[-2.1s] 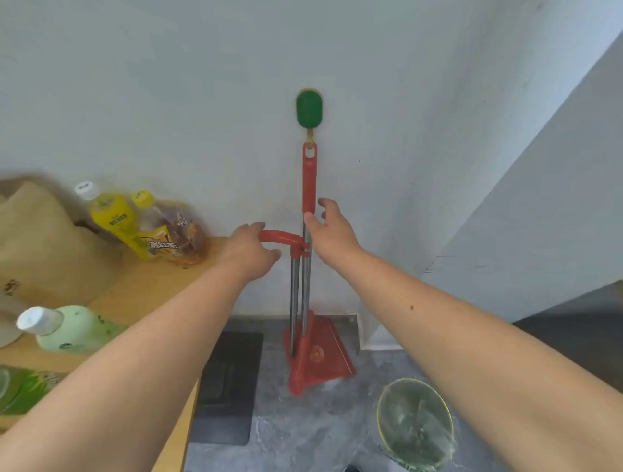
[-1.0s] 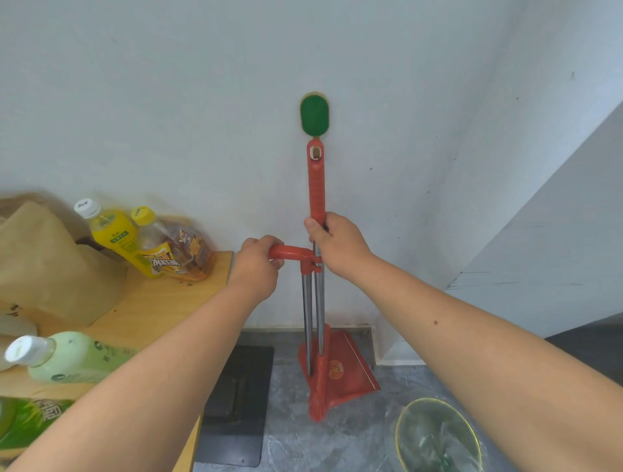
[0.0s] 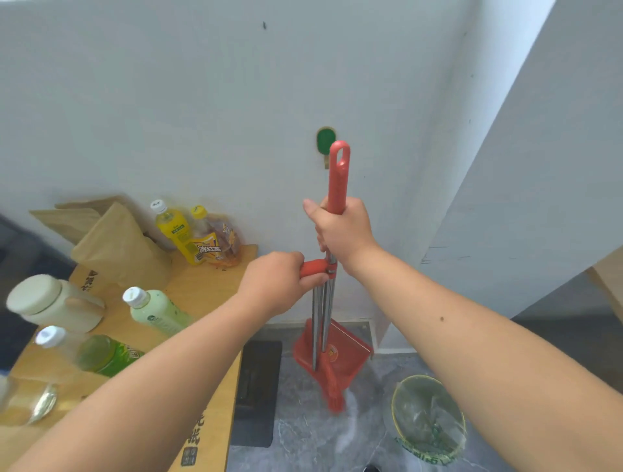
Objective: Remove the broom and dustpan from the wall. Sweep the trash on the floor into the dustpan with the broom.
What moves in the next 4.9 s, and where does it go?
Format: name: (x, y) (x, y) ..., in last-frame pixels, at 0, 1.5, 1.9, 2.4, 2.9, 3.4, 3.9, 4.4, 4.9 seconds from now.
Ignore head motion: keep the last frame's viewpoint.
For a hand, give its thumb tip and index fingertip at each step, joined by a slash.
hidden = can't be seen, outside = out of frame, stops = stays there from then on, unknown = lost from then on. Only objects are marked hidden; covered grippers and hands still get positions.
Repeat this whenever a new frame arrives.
red broom with metal handle: (330, 292) (383, 347) (395, 401) outside outside outside hidden hidden hidden
red long-handled dustpan: (329, 352) outside outside outside outside hidden hidden hidden hidden
left hand: (327, 271)/(293, 278) (300, 321)/(254, 330) (277, 368)/(229, 368) outside outside outside unknown
right hand: (306, 204)/(326, 220) (367, 226)/(394, 240) (403, 268)/(435, 296) (429, 400)/outside outside outside unknown

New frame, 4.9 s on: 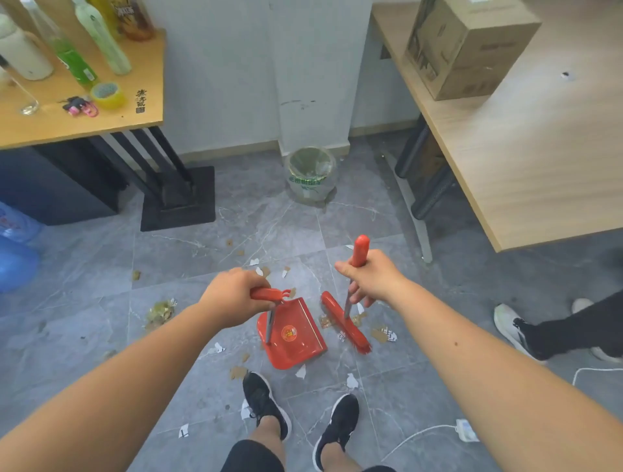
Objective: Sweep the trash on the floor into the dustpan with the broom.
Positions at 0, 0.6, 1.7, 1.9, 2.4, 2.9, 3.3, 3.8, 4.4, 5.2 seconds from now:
red broom with metal handle: (348, 309) (356, 306) (344, 311) (349, 298) (374, 261) (380, 242) (356, 267) (331, 282) (284, 321) (413, 315)
red long-handled dustpan: (288, 334) (304, 319) (303, 326) (303, 324) (306, 317) (313, 304) (309, 302) (302, 314) (247, 337) (318, 320)
bunch of paper and cardboard scraps: (381, 334) (381, 334) (381, 334) (381, 334) (381, 334) (381, 334) (341, 285) (325, 288) (281, 331) (335, 357)
left hand: (277, 301)/(270, 295) (278, 302)/(281, 296) (287, 328)/(269, 329) (285, 324)/(265, 328) (279, 321)/(258, 330) (289, 311)/(263, 323) (288, 311)/(261, 321) (277, 332)/(250, 343) (221, 349)/(182, 373) (292, 315)/(252, 330)
right hand: (338, 267)/(346, 273) (365, 268)/(365, 286) (359, 312)/(358, 315) (362, 310)/(361, 308) (387, 287)/(385, 280) (385, 273)/(385, 265) (363, 308)/(357, 305) (341, 306)/(335, 304) (295, 351)/(288, 346) (413, 348)/(403, 341)

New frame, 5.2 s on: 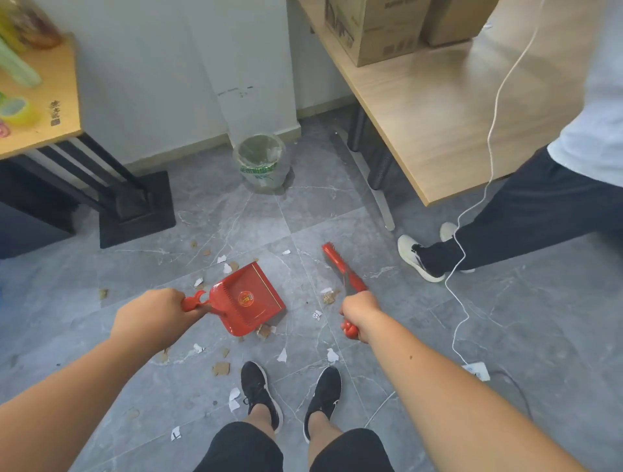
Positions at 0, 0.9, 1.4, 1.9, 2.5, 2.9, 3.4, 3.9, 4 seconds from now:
red broom with metal handle: (348, 279) (271, 335) (174, 364) (174, 391) (312, 419) (301, 456) outside outside outside
red long-handled dustpan: (244, 299) (175, 343) (65, 399) (97, 442) (213, 468) outside outside outside outside
bunch of paper and cardboard scraps: (265, 331) (275, 319) (205, 339) (214, 353) (213, 351) (213, 351) (213, 351) (194, 365) (187, 366)
left hand: (213, 299)/(175, 320) (127, 343)/(88, 362) (3, 414)/outside (25, 455)/outside (152, 452)/outside outside outside outside outside
right hand: (350, 310)/(342, 306) (277, 373)/(270, 366) (178, 407)/(172, 400) (188, 425)/(180, 421) (319, 454)/(314, 441) outside outside outside outside

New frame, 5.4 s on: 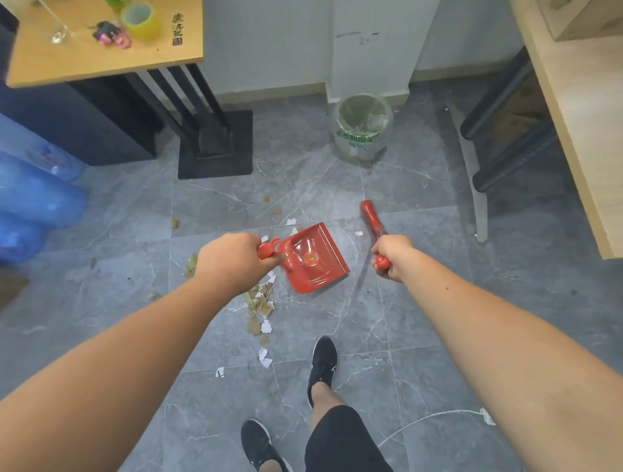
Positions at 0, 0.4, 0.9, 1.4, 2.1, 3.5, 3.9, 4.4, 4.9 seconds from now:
red broom with metal handle: (376, 230) (319, 229) (231, 280) (159, 356) (213, 216) (162, 296) (154, 330) (137, 259) (104, 205)
red long-handled dustpan: (310, 259) (251, 265) (141, 338) (74, 415) (104, 312) (95, 382) (94, 449) (62, 410) (47, 344)
bunch of paper and cardboard scraps: (260, 304) (260, 304) (260, 304) (218, 334) (149, 331) (224, 320) (222, 321) (233, 311) (233, 311)
left hand: (285, 250)/(250, 265) (215, 265)/(182, 289) (111, 340)/(80, 371) (31, 412)/(5, 447) (65, 312)/(39, 338) (52, 405)/(39, 457) (34, 465)/outside (4, 448)/outside (5, 383)/(13, 429)
right hand: (378, 256)/(374, 243) (312, 262)/(307, 255) (243, 310)/(236, 304) (190, 370)/(182, 367) (233, 234)/(228, 230) (193, 305)/(190, 308) (191, 325)/(183, 325) (175, 271)/(171, 269) (137, 217)/(134, 215)

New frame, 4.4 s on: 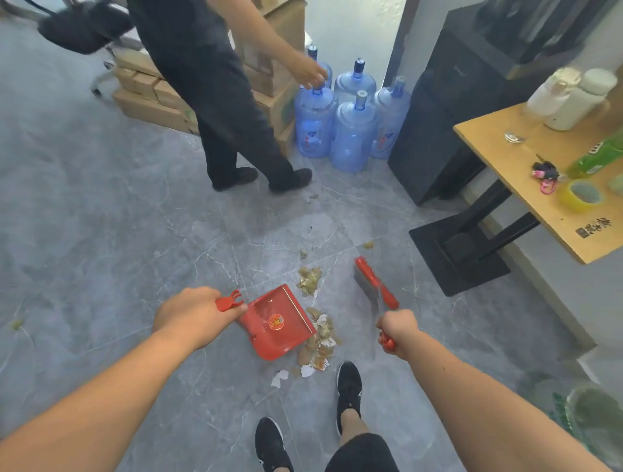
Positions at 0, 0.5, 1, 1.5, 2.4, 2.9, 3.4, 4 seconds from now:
red broom with metal handle: (380, 294) (403, 236) (357, 232) (310, 275) (307, 347) (338, 362) (271, 374) outside
red long-handled dustpan: (275, 322) (308, 274) (301, 273) (241, 326) (211, 410) (230, 455) outside outside
bunch of paper and cardboard scraps: (317, 343) (317, 343) (317, 343) (315, 334) (306, 348) (313, 359) (301, 358) (301, 358)
left hand: (248, 299)/(215, 319) (280, 266)/(252, 286) (266, 277)/(242, 301) (209, 327)/(181, 353) (159, 419)/(119, 462) outside outside outside
right hand: (383, 331)/(382, 326) (404, 266)/(403, 261) (363, 263)/(363, 258) (328, 306)/(327, 304) (346, 380)/(343, 371) (387, 380)/(384, 374) (322, 396)/(320, 395) outside

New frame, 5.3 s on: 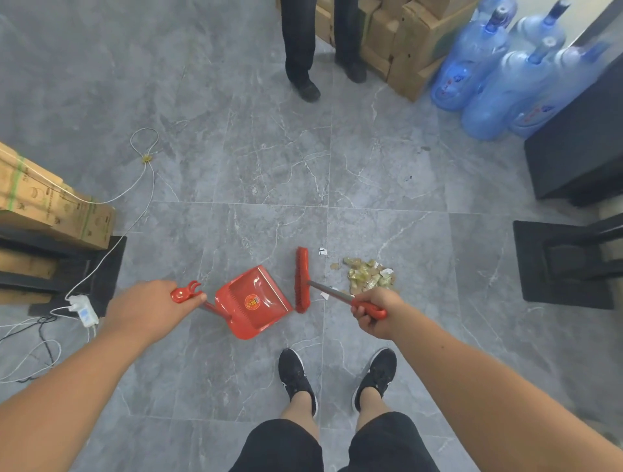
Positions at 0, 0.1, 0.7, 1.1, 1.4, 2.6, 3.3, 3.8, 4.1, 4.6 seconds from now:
red broom with metal handle: (325, 289) (337, 289) (397, 290) (416, 295) (423, 295) (420, 253) (445, 287) (458, 283) (451, 290) (423, 317)
red long-handled dustpan: (250, 302) (265, 299) (338, 286) (357, 286) (359, 287) (340, 283) (364, 291) (363, 289) (348, 282) (340, 275)
bunch of paper and cardboard scraps: (367, 275) (367, 275) (382, 281) (395, 280) (405, 284) (410, 279) (408, 293) (396, 295) (396, 295) (385, 292)
left hand: (208, 290)/(174, 310) (224, 285)/(190, 303) (297, 265)/(264, 280) (321, 260)/(288, 274) (325, 260)/(292, 272) (306, 270)/(274, 281) (330, 283)/(302, 290) (337, 281)/(305, 282) (327, 273)/(295, 270) (322, 261)/(293, 256)
right hand: (355, 305)/(353, 305) (366, 304)/(363, 304) (423, 308)/(419, 304) (445, 316)/(441, 314) (447, 312)/(443, 308) (443, 291)/(450, 285) (498, 322)/(493, 319) (508, 324)/(502, 325) (483, 335)/(478, 336) (429, 362)/(425, 366)

